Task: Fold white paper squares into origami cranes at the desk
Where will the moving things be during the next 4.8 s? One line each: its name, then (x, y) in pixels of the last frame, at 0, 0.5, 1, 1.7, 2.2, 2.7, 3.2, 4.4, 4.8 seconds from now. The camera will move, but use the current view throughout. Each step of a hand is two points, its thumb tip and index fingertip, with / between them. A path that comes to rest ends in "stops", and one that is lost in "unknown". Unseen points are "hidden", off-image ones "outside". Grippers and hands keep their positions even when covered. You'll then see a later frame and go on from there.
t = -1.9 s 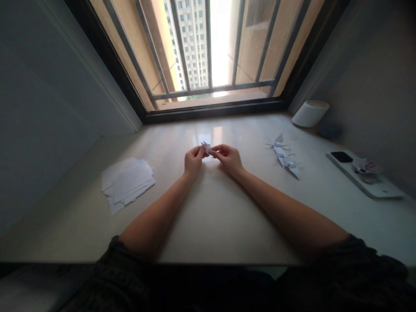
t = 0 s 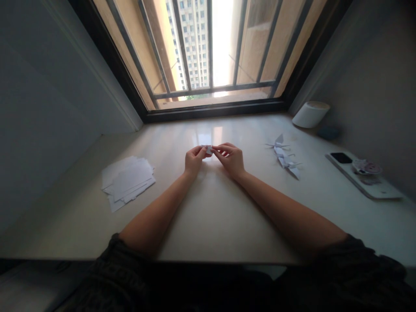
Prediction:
left hand: (208, 146)/(211, 148) (206, 144)/(209, 146) (204, 144)/(207, 144) (203, 143)/(209, 146) (206, 145)/(209, 145) (215, 152)/(209, 145) stops

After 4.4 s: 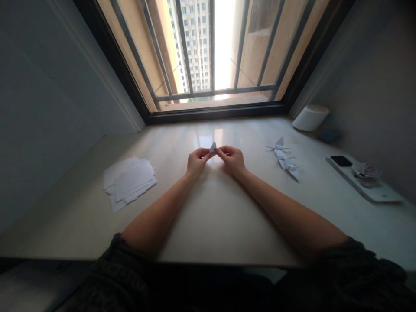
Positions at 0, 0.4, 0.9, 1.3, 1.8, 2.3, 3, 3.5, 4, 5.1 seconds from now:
right hand: (216, 150)/(215, 153) (217, 149)/(218, 155) (219, 146)/(213, 153) (219, 146)/(217, 147) (219, 146)/(219, 149) (222, 144)/(221, 147) (218, 148)/(216, 148) stops

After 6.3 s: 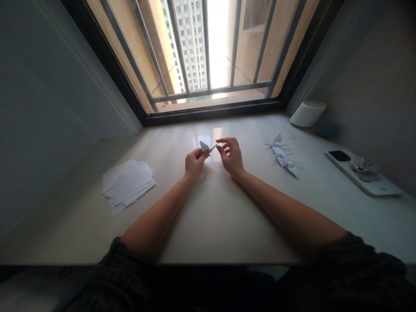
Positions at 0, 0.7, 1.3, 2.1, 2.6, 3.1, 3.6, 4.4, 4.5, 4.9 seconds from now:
right hand: (219, 147)/(217, 142) (218, 148)/(217, 143) (216, 148)/(216, 145) (217, 145)/(218, 147) (217, 146)/(217, 147) (218, 146)/(217, 150) (217, 145)/(216, 148) (218, 144)/(215, 144) (214, 148)/(213, 147) (213, 149)/(213, 152)

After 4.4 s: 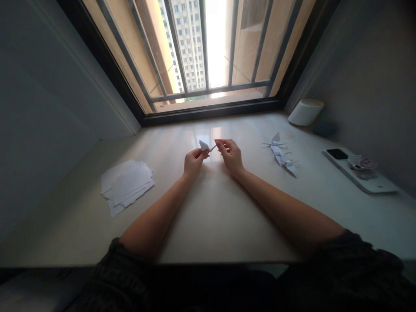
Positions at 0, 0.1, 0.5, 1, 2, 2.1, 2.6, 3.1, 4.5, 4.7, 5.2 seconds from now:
left hand: (209, 150)/(209, 153) (210, 150)/(210, 153) (211, 151)/(210, 152) (208, 149)/(208, 148) (203, 147)/(204, 148) (202, 146)/(203, 148) (208, 150)/(208, 149) (205, 149)/(206, 149) stops
right hand: (216, 144)/(214, 144) (212, 147)/(211, 146) (212, 148)/(212, 151) (210, 151)/(211, 150) (209, 154)/(209, 153) stops

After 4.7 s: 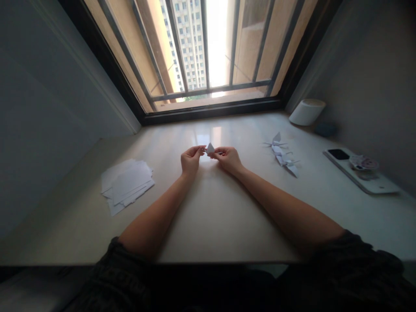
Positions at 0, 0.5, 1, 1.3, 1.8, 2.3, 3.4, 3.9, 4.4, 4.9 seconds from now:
right hand: (208, 153)/(209, 155) (209, 151)/(210, 152) (210, 149)/(210, 152) (209, 151)/(210, 154) (210, 151)/(211, 153) (210, 149)/(211, 153) (211, 149)/(212, 153) (211, 147)/(211, 154) (219, 142)/(213, 154) (214, 147)/(213, 147)

